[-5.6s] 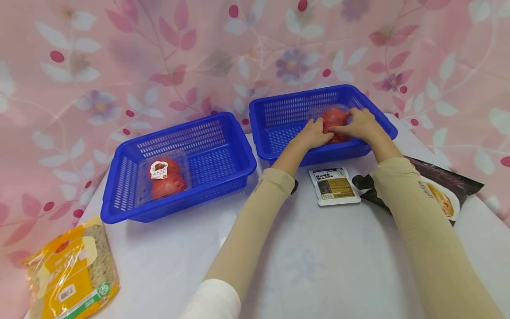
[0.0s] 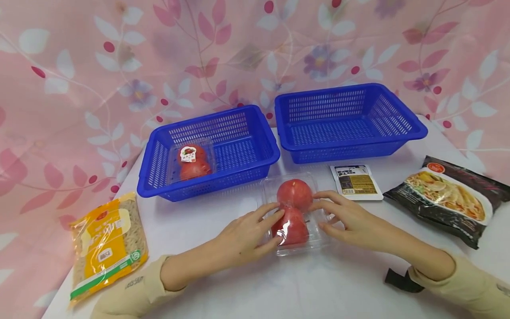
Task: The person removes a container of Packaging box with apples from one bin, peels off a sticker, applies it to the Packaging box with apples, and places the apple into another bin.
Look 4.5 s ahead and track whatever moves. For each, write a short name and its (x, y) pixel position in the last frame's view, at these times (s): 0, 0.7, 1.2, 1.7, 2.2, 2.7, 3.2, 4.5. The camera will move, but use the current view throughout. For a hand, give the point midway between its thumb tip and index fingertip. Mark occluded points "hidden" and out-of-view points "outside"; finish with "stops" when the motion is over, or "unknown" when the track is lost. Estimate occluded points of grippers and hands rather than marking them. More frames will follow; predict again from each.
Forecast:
white and red fruit sticker: (249, 237) (249, 237) (249, 237) (249, 237) (247, 231) (242, 223) (245, 216) (271, 256)
white sticker backing strip: (249, 234) (249, 234) (249, 234) (249, 234) (247, 225) (240, 217) (244, 214) (268, 256)
left hand: (282, 226) (252, 221) (255, 223) (255, 222) (253, 218) (246, 215) (249, 213) (279, 235)
right hand: (312, 220) (314, 214) (311, 215) (313, 215) (311, 216) (309, 216) (295, 217) (277, 242)

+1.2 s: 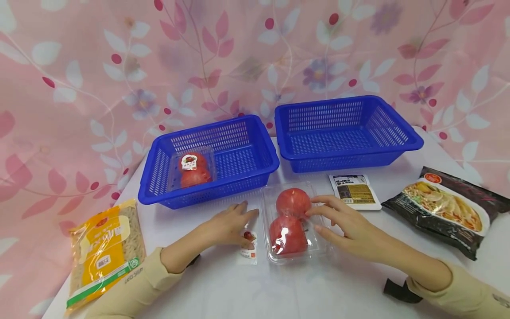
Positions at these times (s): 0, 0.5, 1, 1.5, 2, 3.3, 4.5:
white and red fruit sticker: (249, 245) (249, 245) (246, 239) (241, 230) (244, 222) (270, 262) (278, 235)
white sticker backing strip: (249, 239) (249, 239) (247, 232) (240, 223) (243, 221) (267, 262) (275, 228)
left hand: (254, 230) (254, 230) (252, 225) (245, 222) (249, 220) (278, 242) (277, 226)
right hand: (310, 222) (312, 222) (310, 224) (307, 224) (293, 224) (276, 248) (283, 224)

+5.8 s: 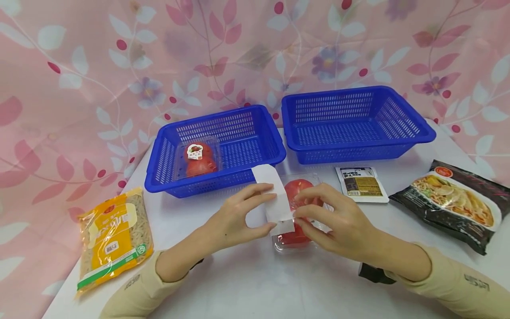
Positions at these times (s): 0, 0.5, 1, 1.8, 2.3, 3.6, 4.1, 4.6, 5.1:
white and red fruit sticker: (293, 223) (286, 224) (288, 222) (299, 203) (306, 192) (301, 205) stops
white sticker backing strip: (275, 198) (262, 207) (256, 213) (260, 234) stops
left hand: (274, 213) (260, 214) (250, 218) (243, 238) (250, 228) (294, 216) (296, 225) (293, 231) (294, 229)
right hand: (295, 222) (294, 220) (299, 215) (306, 197) (311, 184) (299, 193) (298, 193) (302, 194) (303, 201)

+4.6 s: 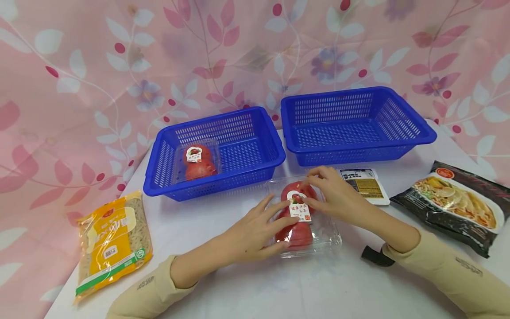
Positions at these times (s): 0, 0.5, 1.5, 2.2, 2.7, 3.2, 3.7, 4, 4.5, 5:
clear plastic box of red apples: (301, 217) (300, 217) (297, 215) (296, 206) (289, 179) (268, 153) (245, 138) (240, 137) (238, 138) (240, 143)
white and red fruit sticker: (299, 206) (299, 206) (297, 206) (300, 197) (292, 169) (271, 142) (248, 125) (242, 122) (240, 124) (241, 133)
left hand: (293, 234) (294, 232) (298, 232) (299, 227) (289, 201) (270, 171) (248, 149) (241, 141) (239, 141) (240, 147)
right hand: (302, 197) (303, 204) (299, 209) (302, 206) (296, 185) (274, 164) (253, 141) (246, 135) (245, 133) (245, 140)

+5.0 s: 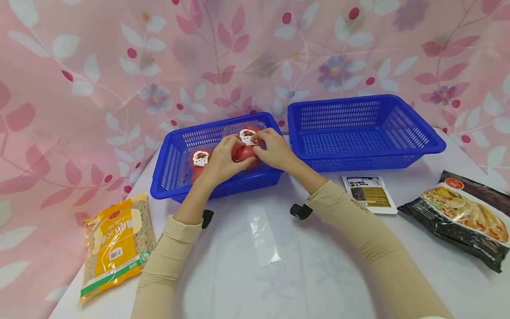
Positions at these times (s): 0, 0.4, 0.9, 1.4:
white and red fruit sticker: (248, 137) (245, 144) (248, 147) (246, 150)
right hand: (251, 144) (248, 149) (248, 151) (249, 155)

